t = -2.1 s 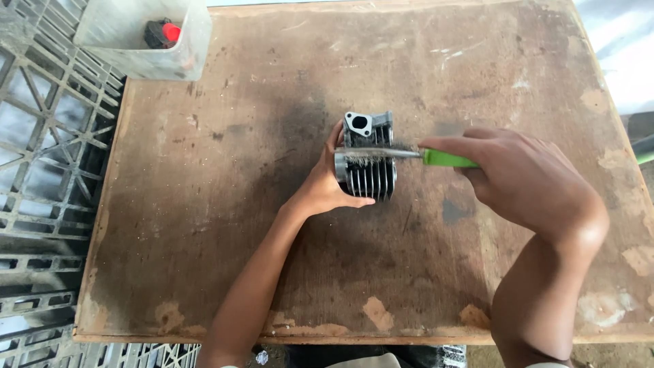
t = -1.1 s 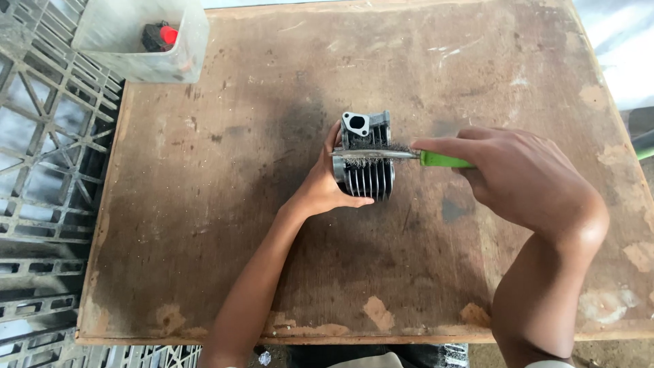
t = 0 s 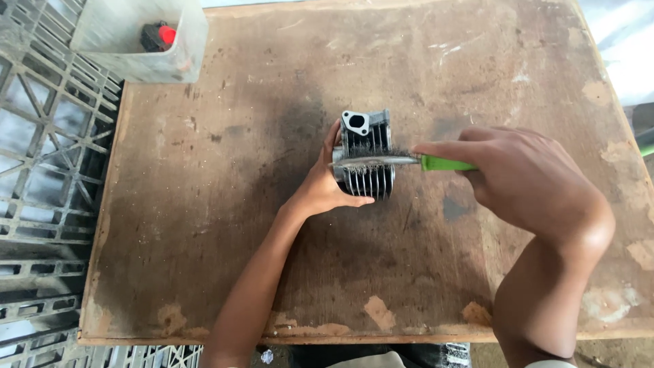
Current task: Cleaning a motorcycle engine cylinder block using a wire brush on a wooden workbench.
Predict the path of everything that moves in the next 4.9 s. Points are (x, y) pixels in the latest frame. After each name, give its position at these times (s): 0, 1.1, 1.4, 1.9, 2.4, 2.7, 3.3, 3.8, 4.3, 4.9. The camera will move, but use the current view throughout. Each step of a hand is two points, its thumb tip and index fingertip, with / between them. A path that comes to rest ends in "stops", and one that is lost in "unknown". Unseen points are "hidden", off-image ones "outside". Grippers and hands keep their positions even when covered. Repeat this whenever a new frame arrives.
green-handled wire brush: (410, 160) (410, 160) (404, 152) (409, 156) (404, 137) (407, 142) (410, 155) (407, 139) (407, 146) (406, 145)
right hand: (458, 167)/(414, 147) (458, 168)/(415, 148) (450, 152)/(411, 141) (456, 160)/(414, 143) (472, 148)/(416, 119) (455, 146)/(414, 126) (457, 163)/(415, 140) (474, 159)/(417, 123) (465, 160)/(417, 132) (460, 147)/(416, 130)

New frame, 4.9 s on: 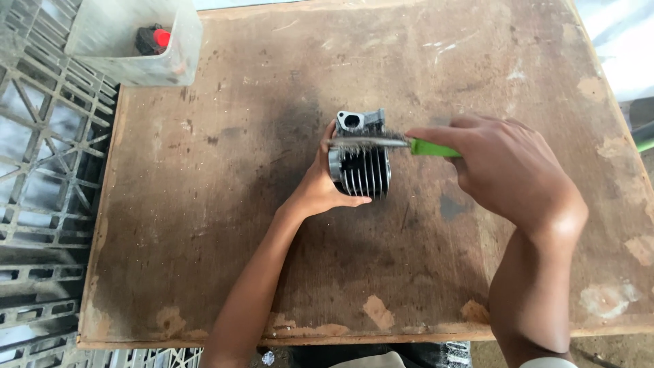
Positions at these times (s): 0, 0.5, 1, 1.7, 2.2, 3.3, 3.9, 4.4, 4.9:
green-handled wire brush: (401, 144) (401, 142) (402, 149) (401, 147) (401, 141) (403, 153) (397, 137) (407, 175) (405, 145)
right hand: (454, 145)/(410, 129) (454, 150)/(411, 126) (449, 150)/(409, 136) (456, 148)/(409, 134) (454, 152)/(409, 126) (457, 150)/(409, 140) (459, 141)/(404, 126) (455, 185)/(410, 162) (459, 164)/(415, 134)

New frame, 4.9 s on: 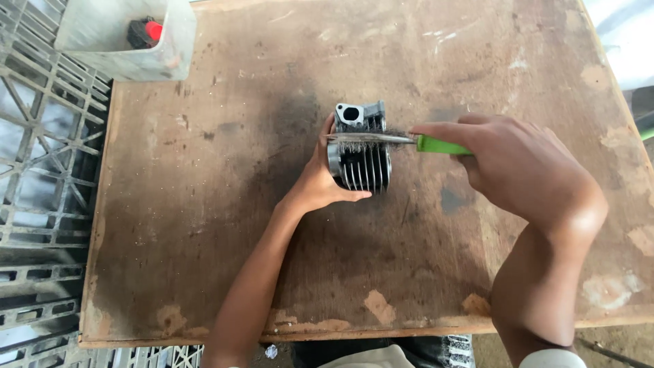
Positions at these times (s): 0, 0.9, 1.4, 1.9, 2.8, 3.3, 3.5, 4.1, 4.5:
green-handled wire brush: (406, 140) (409, 156) (407, 159) (408, 162) (403, 133) (403, 144) (407, 150) (405, 153) (406, 160)
right hand: (461, 159)/(416, 129) (453, 168)/(414, 149) (458, 178)/(415, 151) (461, 169)/(414, 151) (463, 155)/(415, 119) (457, 150)/(417, 114) (462, 157)/(420, 121) (458, 171)/(413, 143) (457, 175)/(411, 148)

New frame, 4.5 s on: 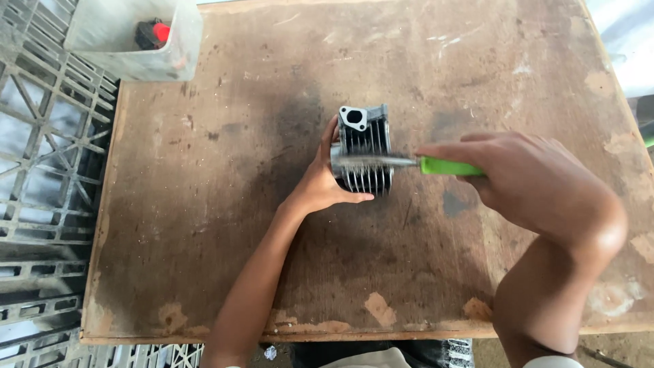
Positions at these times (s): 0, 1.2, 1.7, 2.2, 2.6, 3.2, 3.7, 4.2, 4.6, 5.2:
green-handled wire brush: (410, 163) (412, 159) (415, 133) (414, 121) (413, 129) (421, 126) (418, 128) (425, 140) (427, 158) (428, 158)
left hand: (368, 201)/(340, 120) (367, 200)/(338, 115) (366, 180)/(341, 116) (365, 159)/(348, 115) (360, 139)/(347, 122) (342, 133)/(343, 119) (377, 195)/(347, 122) stops
right hand: (461, 178)/(415, 151) (460, 176)/(417, 146) (482, 163)/(430, 117) (464, 141)/(432, 105) (466, 147)/(430, 114) (476, 152)/(438, 112) (470, 154)/(435, 118) (472, 158)/(437, 127) (478, 167)/(437, 140) (484, 176)/(440, 154)

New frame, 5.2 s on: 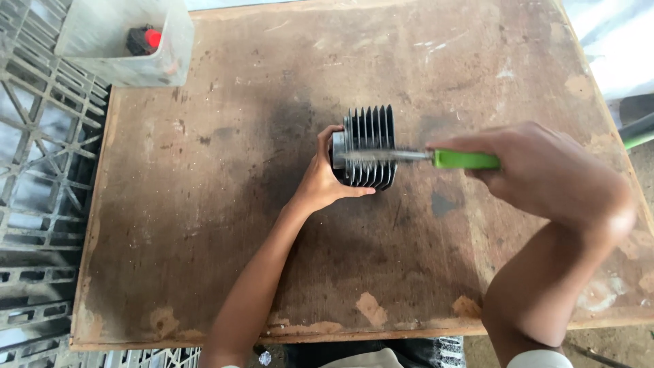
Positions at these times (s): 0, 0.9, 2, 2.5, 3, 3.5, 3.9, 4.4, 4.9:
green-handled wire brush: (422, 155) (418, 142) (418, 145) (415, 147) (417, 140) (416, 156) (419, 141) (416, 157) (416, 133)
right hand: (476, 172)/(434, 151) (467, 162)/(422, 135) (448, 157)/(425, 139) (446, 163)/(412, 144) (449, 154)/(418, 136) (448, 163)/(433, 160) (446, 151)/(435, 160) (449, 164)/(434, 165) (441, 140)/(433, 144)

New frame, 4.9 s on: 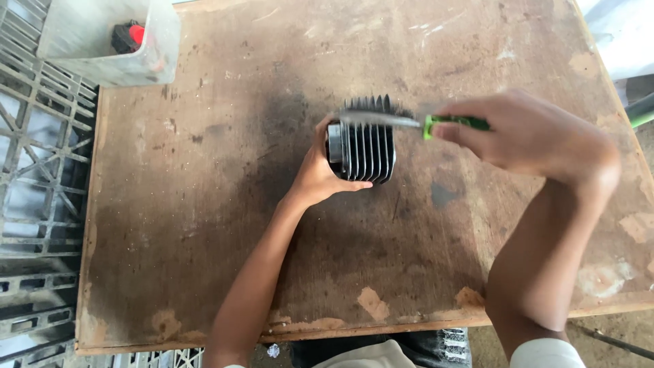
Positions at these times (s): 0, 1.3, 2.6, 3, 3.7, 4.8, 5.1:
green-handled wire brush: (413, 123) (412, 119) (416, 120) (412, 140) (413, 143) (417, 125) (418, 133)
right hand: (440, 129)/(431, 133) (438, 123)/(433, 127) (439, 123)/(432, 129) (446, 143)/(431, 144) (444, 151)/(436, 154) (439, 137)/(435, 133) (446, 144)/(433, 144)

